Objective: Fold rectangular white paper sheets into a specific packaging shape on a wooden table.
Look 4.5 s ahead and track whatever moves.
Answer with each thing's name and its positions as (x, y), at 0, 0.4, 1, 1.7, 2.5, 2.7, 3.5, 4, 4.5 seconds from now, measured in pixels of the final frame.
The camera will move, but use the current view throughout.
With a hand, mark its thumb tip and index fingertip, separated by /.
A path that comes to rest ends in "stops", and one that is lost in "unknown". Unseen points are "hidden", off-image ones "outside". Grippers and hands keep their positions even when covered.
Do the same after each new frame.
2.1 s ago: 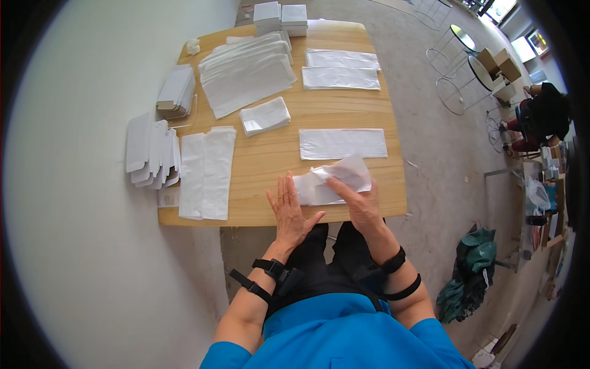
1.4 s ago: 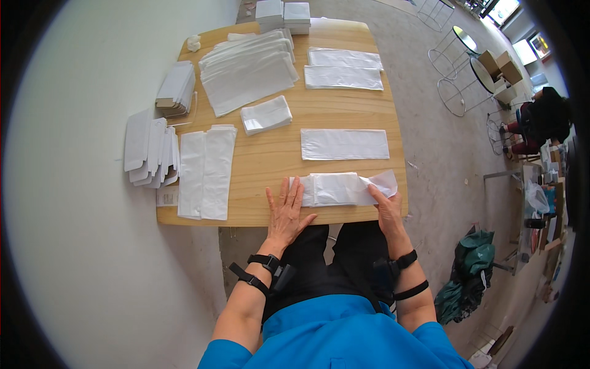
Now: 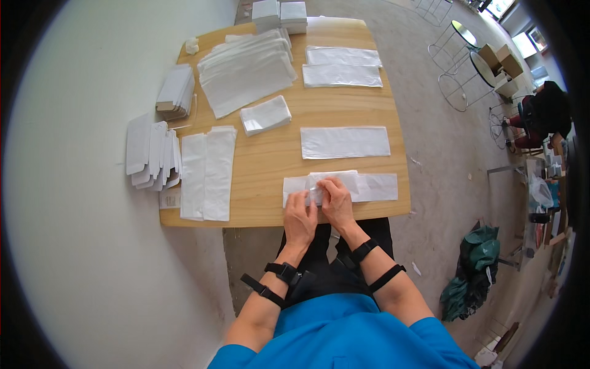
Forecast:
white paper sheet: (353, 187) (351, 187) (353, 185) (356, 186) (358, 187) (357, 188) (368, 186) (359, 186) (363, 186)
left hand: (315, 203)/(309, 192) (312, 192)/(308, 191) (311, 191)/(308, 191) (309, 190)/(306, 191) (299, 205)/(294, 202) (299, 208)/(294, 205) (331, 199)/(328, 196) (319, 192)/(319, 186) (318, 196)/(317, 185)
right hand: (326, 191)/(321, 184) (363, 185)/(363, 180) (360, 186)/(361, 183) (361, 182)/(365, 183) (323, 186)/(319, 180) (322, 185)/(318, 180) (328, 181)/(327, 190) (347, 181)/(351, 190) (350, 182)/(357, 186)

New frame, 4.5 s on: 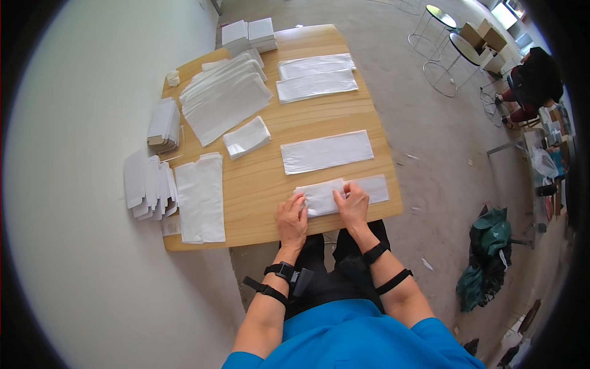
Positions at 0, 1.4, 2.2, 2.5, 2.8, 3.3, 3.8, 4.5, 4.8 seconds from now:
white paper sheet: (343, 194) (344, 191) (369, 185) stops
white paper sheet: (327, 151) (327, 151) (334, 150) (337, 143) (304, 168) (296, 203) stops
left hand: (307, 208)/(304, 198) (294, 211)/(287, 196) (293, 153)/(290, 159) (301, 144)/(301, 145) (248, 177)/(253, 174) (249, 209)/(252, 209) (252, 203)/(254, 205) (331, 203)/(331, 199) (333, 206)/(331, 199)
right hand: (337, 190)/(345, 192) (330, 200)/(326, 190) (310, 157)/(313, 157) (327, 153)/(316, 164) (361, 160)/(357, 155) (343, 193)/(343, 194) (342, 194)/(346, 195) (341, 194)/(346, 195) (344, 202)/(349, 198)

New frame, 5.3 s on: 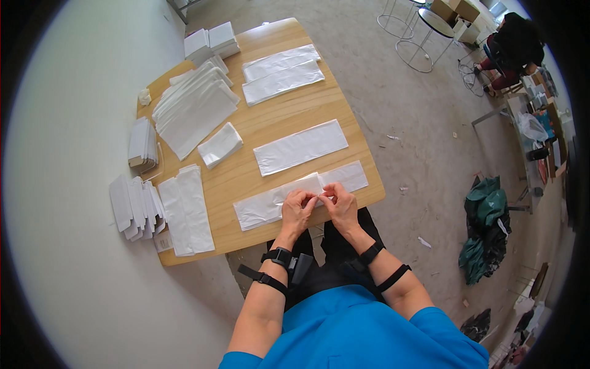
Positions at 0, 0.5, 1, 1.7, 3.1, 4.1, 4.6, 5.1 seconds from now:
white paper sheet: (344, 177) (344, 177) (344, 177) (344, 177) (325, 185) (308, 189) (299, 194) (298, 193)
white paper sheet: (276, 202) (275, 201) (274, 201) (275, 201) (244, 233) (250, 222) stops
left hand: (316, 199)/(313, 197) (308, 194)/(306, 197) (303, 194)/(303, 197) (304, 191)/(304, 194) (276, 212)/(271, 201) (308, 188)/(299, 179) (288, 196)/(268, 185) (285, 197)/(266, 181)
right hand: (323, 196)/(327, 189) (318, 197)/(326, 180) (330, 188)/(333, 171) (315, 213)/(316, 187) (361, 176)/(366, 171) (320, 194)/(325, 175) (326, 183)/(330, 187) (323, 182)/(329, 185)

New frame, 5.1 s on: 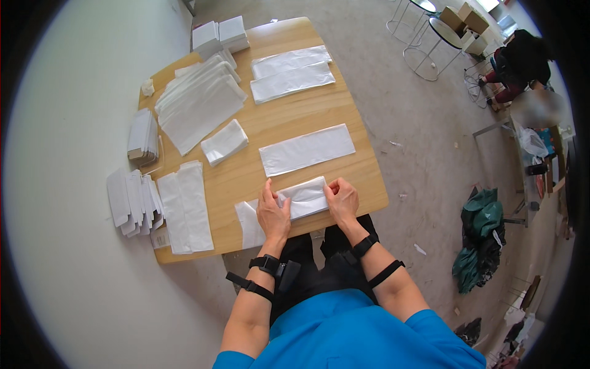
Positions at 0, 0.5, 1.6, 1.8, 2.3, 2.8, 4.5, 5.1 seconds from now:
white paper sheet: (249, 223) (249, 223) (282, 211) (307, 200) (321, 191) (328, 188) (322, 189) (324, 191)
left hand: (287, 199)/(269, 182) (242, 259)/(230, 256) (246, 216)/(251, 210) (288, 226)/(267, 203) (291, 229)/(277, 204) (291, 232)/(281, 208) (299, 214)/(295, 210) (286, 209)/(279, 201)
right hand: (327, 186)/(332, 190) (327, 216)/(329, 216) (305, 218)/(308, 203) (339, 196)/(345, 177) (360, 184)/(362, 172) (362, 179)/(366, 168) (301, 191)/(302, 200) (321, 187)/(324, 190)

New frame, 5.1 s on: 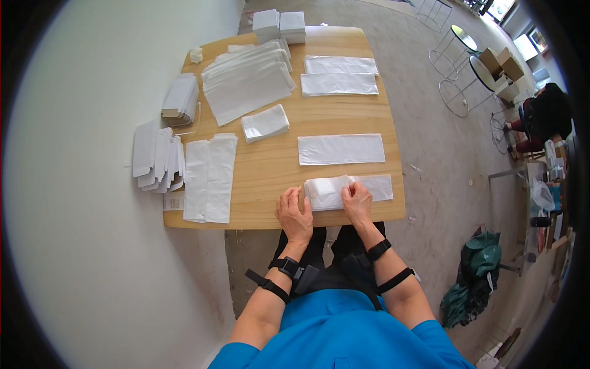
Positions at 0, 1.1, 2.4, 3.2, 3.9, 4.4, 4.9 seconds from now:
white paper sheet: (348, 191) (347, 190) (346, 187) (353, 190) (369, 189) stops
white paper sheet: (341, 149) (341, 149) (341, 149) (341, 149) (341, 151) (343, 146) (294, 187)
left hand: (310, 199)/(306, 190) (312, 202)/(304, 201) (313, 204)/(308, 205) (300, 191)/(296, 193) (288, 159)/(291, 161) (308, 138)/(302, 139) (240, 185)/(247, 176)
right hand: (346, 187)/(348, 191) (347, 186)/(349, 191) (323, 176)/(326, 174) (358, 186)/(358, 186) (318, 156)/(322, 155) (311, 163)/(320, 167) (349, 180)/(345, 175)

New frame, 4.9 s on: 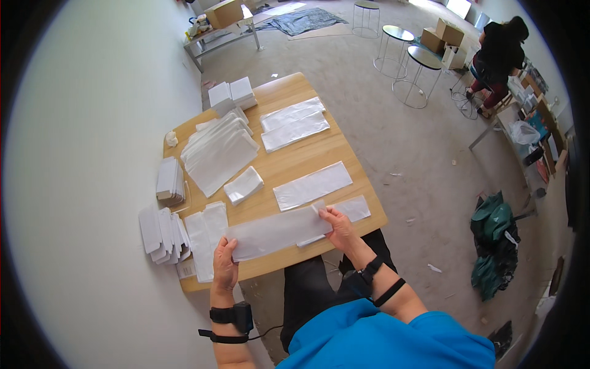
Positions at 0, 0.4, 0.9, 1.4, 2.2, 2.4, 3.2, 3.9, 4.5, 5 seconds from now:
white paper sheet: (278, 231) (290, 258) (293, 232) stops
left hand: (234, 240)/(238, 233) (251, 263)/(253, 262) (257, 241)/(259, 241) (259, 241)/(260, 244) (324, 230)/(325, 225) (324, 231)/(324, 226) (322, 227)/(320, 228) (319, 227)/(316, 228) stops
right hand: (324, 210)/(320, 207) (328, 239)/(329, 237) (328, 217)/(334, 213) (328, 217)/(333, 214) (329, 217)/(335, 216) (333, 230)/(337, 223) (335, 228)/(336, 220) (327, 228)/(335, 210) (327, 220)/(335, 200) (335, 222)/(333, 209)

